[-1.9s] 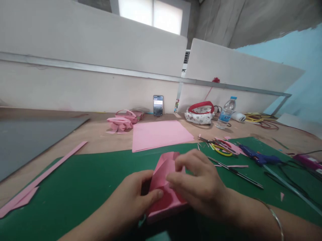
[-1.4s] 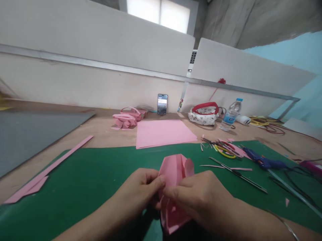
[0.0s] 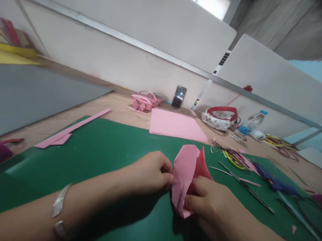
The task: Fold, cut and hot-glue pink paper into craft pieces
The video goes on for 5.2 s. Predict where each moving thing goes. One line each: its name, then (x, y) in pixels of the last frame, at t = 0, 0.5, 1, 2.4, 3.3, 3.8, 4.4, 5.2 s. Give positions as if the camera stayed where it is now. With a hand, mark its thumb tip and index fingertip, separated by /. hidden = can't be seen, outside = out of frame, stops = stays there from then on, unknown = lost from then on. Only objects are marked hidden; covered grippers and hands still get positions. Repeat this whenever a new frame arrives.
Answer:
folded pink paper box: (189, 177) (189, 175) (186, 175) (196, 165) (198, 173) (196, 170) (198, 171) (204, 158)
left hand: (171, 182)/(171, 191) (173, 177)/(170, 185) (171, 177)/(170, 183) (184, 181)/(188, 187) (169, 180)/(173, 185) (170, 182)/(174, 185) (169, 182)/(174, 184) (183, 184)/(184, 176)
right hand: (191, 206)/(184, 213) (185, 210)/(175, 215) (182, 209)/(176, 221) (181, 194)/(171, 199) (187, 192)/(178, 200) (191, 195)/(187, 203) (186, 193)/(179, 193) (191, 178)/(190, 181)

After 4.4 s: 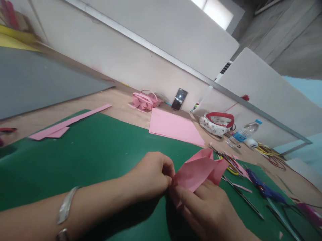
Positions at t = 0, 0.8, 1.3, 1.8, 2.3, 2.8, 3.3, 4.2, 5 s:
folded pink paper box: (197, 174) (204, 161) (203, 158) (200, 162) (199, 162) (187, 143) (181, 143) (176, 145) (175, 147)
left hand: (167, 184)/(173, 186) (182, 186)/(183, 178) (183, 180)/(178, 184) (182, 181)/(181, 180) (186, 184)/(183, 185) unknown
right hand: (185, 195)/(177, 195) (191, 180)/(189, 183) (193, 175)/(191, 172) (191, 174)/(190, 170) (195, 176)/(193, 170) (209, 165)/(211, 160) (200, 161)/(195, 160) (197, 166)/(193, 170) (185, 169)/(188, 168)

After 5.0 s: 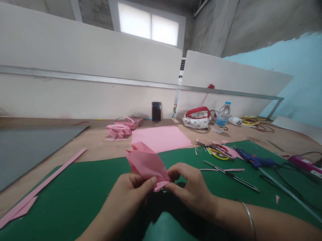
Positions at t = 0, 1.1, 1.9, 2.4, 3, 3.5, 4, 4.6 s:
folded pink paper box: (148, 167) (154, 165) (155, 165) (155, 164) (155, 165) (156, 164) (157, 161) (161, 166)
left hand: (162, 177)/(161, 191) (162, 193)/(156, 169) (159, 189)/(159, 189) (153, 185)/(160, 169) (155, 183)/(159, 156) (153, 183)/(168, 157) (161, 193)/(179, 177) (160, 173)/(161, 168)
right hand: (164, 184)/(168, 181) (169, 186)/(169, 182) (161, 196)/(165, 185) (166, 192)/(167, 193) (160, 195)/(161, 191) (170, 192)/(168, 202) (171, 186)/(164, 191) (166, 183)/(174, 146)

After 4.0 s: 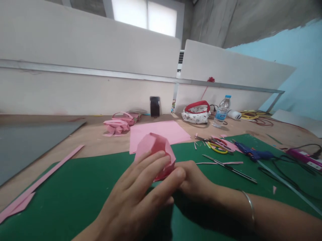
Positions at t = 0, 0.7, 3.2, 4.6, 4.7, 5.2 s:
folded pink paper box: (155, 155) (159, 160) hidden (147, 219) (147, 219) (148, 223)
blue hot glue gun: (253, 153) (253, 153) (236, 119) (231, 150) (228, 163) (159, 190)
short wide pink paper strip: (230, 145) (230, 145) (218, 114) (83, 162) (72, 166) (72, 166)
left hand: (159, 187)/(177, 171) (158, 167)/(159, 163) unknown
right hand: (169, 180)/(163, 185) (165, 177)/(173, 141) (232, 127)/(230, 125) (233, 155)/(221, 158) (233, 168)/(217, 172) (172, 204)/(176, 219)

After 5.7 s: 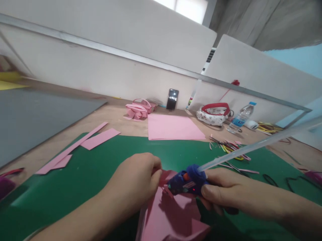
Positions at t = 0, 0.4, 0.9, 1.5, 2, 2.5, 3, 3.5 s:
blue hot glue gun: (190, 182) (218, 181) (187, 178) (216, 182) (208, 179) (201, 179) (219, 180) (228, 184)
left hand: (157, 171)/(155, 183) (158, 169)/(157, 182) (159, 169)/(160, 180) (159, 169)/(158, 183) (160, 171)/(158, 183) (164, 169)/(161, 181) (164, 170)/(162, 182) (167, 170)/(165, 180)
right hand: (198, 192)/(206, 206) (226, 189)/(233, 206) (198, 192)/(208, 201) (222, 192)/(233, 200) (215, 191)/(225, 199) (210, 193)/(224, 200) (226, 188)/(242, 197) (238, 195)/(243, 204)

